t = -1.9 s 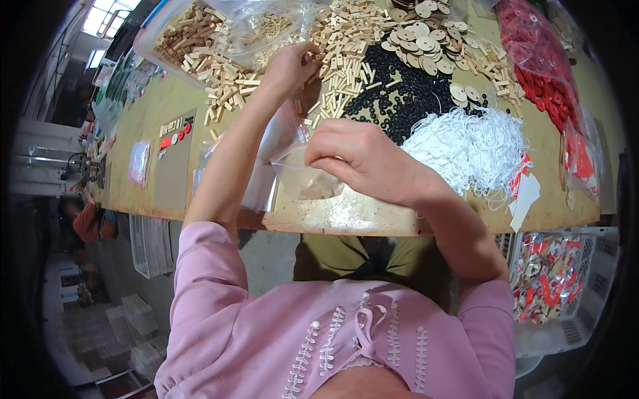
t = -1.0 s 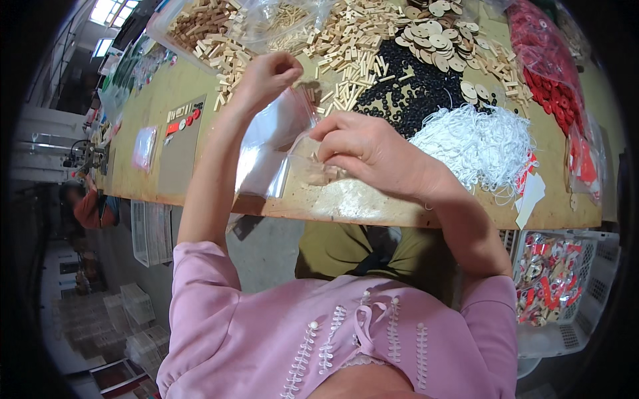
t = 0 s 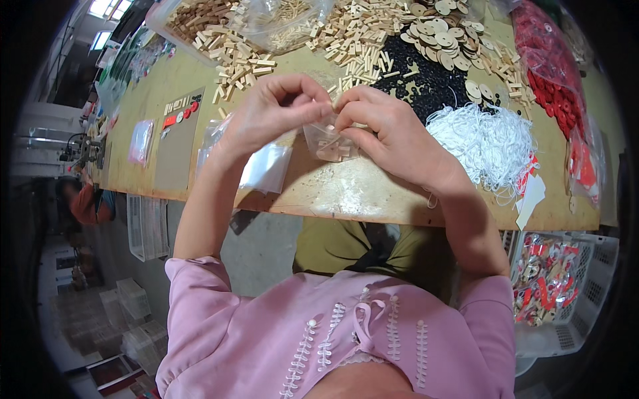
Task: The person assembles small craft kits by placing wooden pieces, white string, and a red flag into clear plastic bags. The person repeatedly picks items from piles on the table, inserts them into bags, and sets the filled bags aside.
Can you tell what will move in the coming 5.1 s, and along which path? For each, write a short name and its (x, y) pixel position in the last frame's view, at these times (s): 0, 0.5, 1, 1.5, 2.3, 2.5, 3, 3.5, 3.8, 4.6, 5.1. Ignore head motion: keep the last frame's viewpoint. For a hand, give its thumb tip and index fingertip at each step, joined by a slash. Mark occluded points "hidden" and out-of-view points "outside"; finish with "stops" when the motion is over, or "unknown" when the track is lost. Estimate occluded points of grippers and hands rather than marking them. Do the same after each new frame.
small clear zip bag with kit parts: (329, 138) (324, 146) (332, 134) (333, 200) (407, 220) (419, 217) (422, 216) stops
thin wooden dowel: hidden (335, 91) (310, 91) hidden hidden hidden hidden hidden hidden hidden hidden
handful of black beads: hidden hidden hidden hidden hidden (404, 84) (402, 81) (404, 80) (404, 79) (381, 68) (374, 87)
left hand: (322, 111)/(322, 109) (328, 86)/(323, 85) (294, 83)/(295, 83) (349, 114)/(349, 107) (415, 98)/(415, 89) (403, 73)/(410, 75) (384, 60)/(419, 66) (400, 80)/(421, 68) (398, 80)/(420, 66) (382, 48)/(395, 57) (411, 172)/(414, 170)
right hand: (346, 132)/(345, 128) (343, 143)/(341, 137) (350, 124)/(350, 118) (357, 201)/(352, 197) (435, 213)/(434, 210) (446, 209)/(445, 206) (452, 210)/(448, 204) (453, 212)/(448, 204) (453, 210)/(449, 204) (453, 205)/(450, 202) (451, 203)/(449, 199)

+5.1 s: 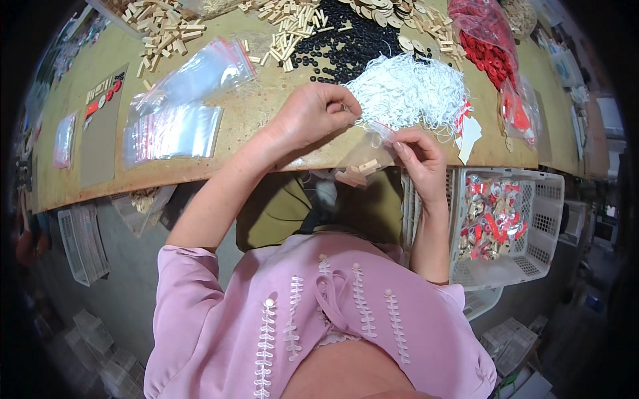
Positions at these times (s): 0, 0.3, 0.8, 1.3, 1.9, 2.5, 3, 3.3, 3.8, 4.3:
small clear zip bag with kit parts: (365, 157) (365, 157) (349, 151) (320, 120) (348, 112) (401, 135) (415, 116) (415, 110) (427, 127) (427, 126)
handful of black beads: (310, 40) (306, 52) (298, 77) (310, 78) (343, 121) (402, 156) (413, 137) hidden hidden hidden
round wooden disc: hidden hidden hidden hidden hidden (399, 46) (420, 43) (421, 71) (419, 135) (420, 134)
left hand: (350, 119)/(353, 117) (347, 117)/(349, 109) (280, 49)/(310, 51) outside/(373, 40) outside/(392, 14) (403, 50)/(395, 39) (414, 26)/(414, 30) (431, 63)/(429, 60) (426, 34)/(432, 31) (436, 50)/(429, 41)
right hand: (394, 145)/(392, 141) (393, 146)/(391, 143) (374, 149)/(371, 143) (338, 112)/(337, 102) (374, 111)/(370, 104) (423, 137)/(423, 132) (437, 118)/(436, 113) (439, 118)/(437, 113) (446, 142)/(449, 135) (443, 143)/(451, 133)

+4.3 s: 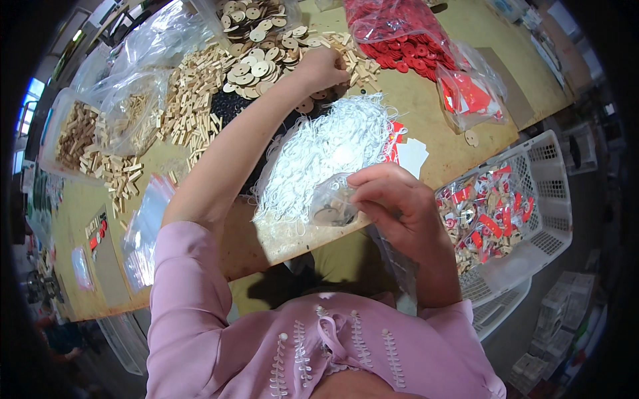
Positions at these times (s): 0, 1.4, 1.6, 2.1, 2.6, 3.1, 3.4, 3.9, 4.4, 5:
small clear zip bag with kit parts: (332, 201) (329, 194) (322, 208) (328, 199) (332, 190) (332, 191) (331, 192) (331, 196) (322, 195) (299, 202)
round wooden disc: (326, 214) (323, 207) (322, 206) (320, 206) (322, 201) (322, 202) (321, 203) (320, 207) (313, 208) (293, 214)
few short wooden blocks: (345, 70) (338, 138) (333, 183) (325, 208) (327, 203) (327, 204) (327, 205) (326, 209) (319, 211) (300, 215)
few rectangular wooden sticks: hidden hidden hidden hidden hidden (354, 59) (354, 65) (356, 78) (320, 119) (261, 129)
left hand: (350, 77)/(341, 70) (352, 163)/(347, 137) (337, 196)/(343, 159) (297, 86)/(296, 83) (334, 58)/(326, 55) (355, 66)/(356, 60) (348, 73)/(351, 67) (353, 83)/(355, 78) (317, 130)/(314, 129) (260, 140)/(255, 143)
right hand: (361, 207)/(361, 196) (356, 194)/(351, 188) (347, 202)/(342, 196) (357, 201)/(355, 195) (360, 199)/(359, 191) (361, 201)/(359, 193) (360, 202)/(360, 195) (360, 204)/(359, 196) (348, 187)/(346, 182) (327, 177)/(324, 175)

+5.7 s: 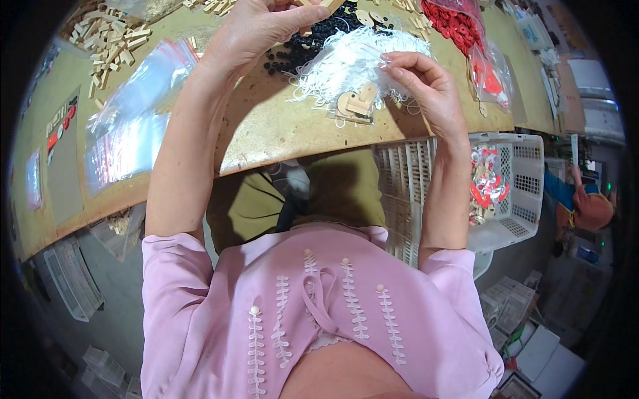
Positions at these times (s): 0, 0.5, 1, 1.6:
small clear zip bag with kit parts: (360, 94) (345, 96) (337, 92) (332, 97)
few rectangular wooden sticks: (321, 6) (361, 55) (335, 36) (334, 40)
left hand: (322, 9)/(318, 15) (357, 68)/(358, 62) (356, 49)/(353, 45) (362, 42)/(358, 39)
right hand: (395, 70)/(388, 67) (379, 93)/(377, 85) (372, 93)/(372, 84) (364, 94)/(362, 88)

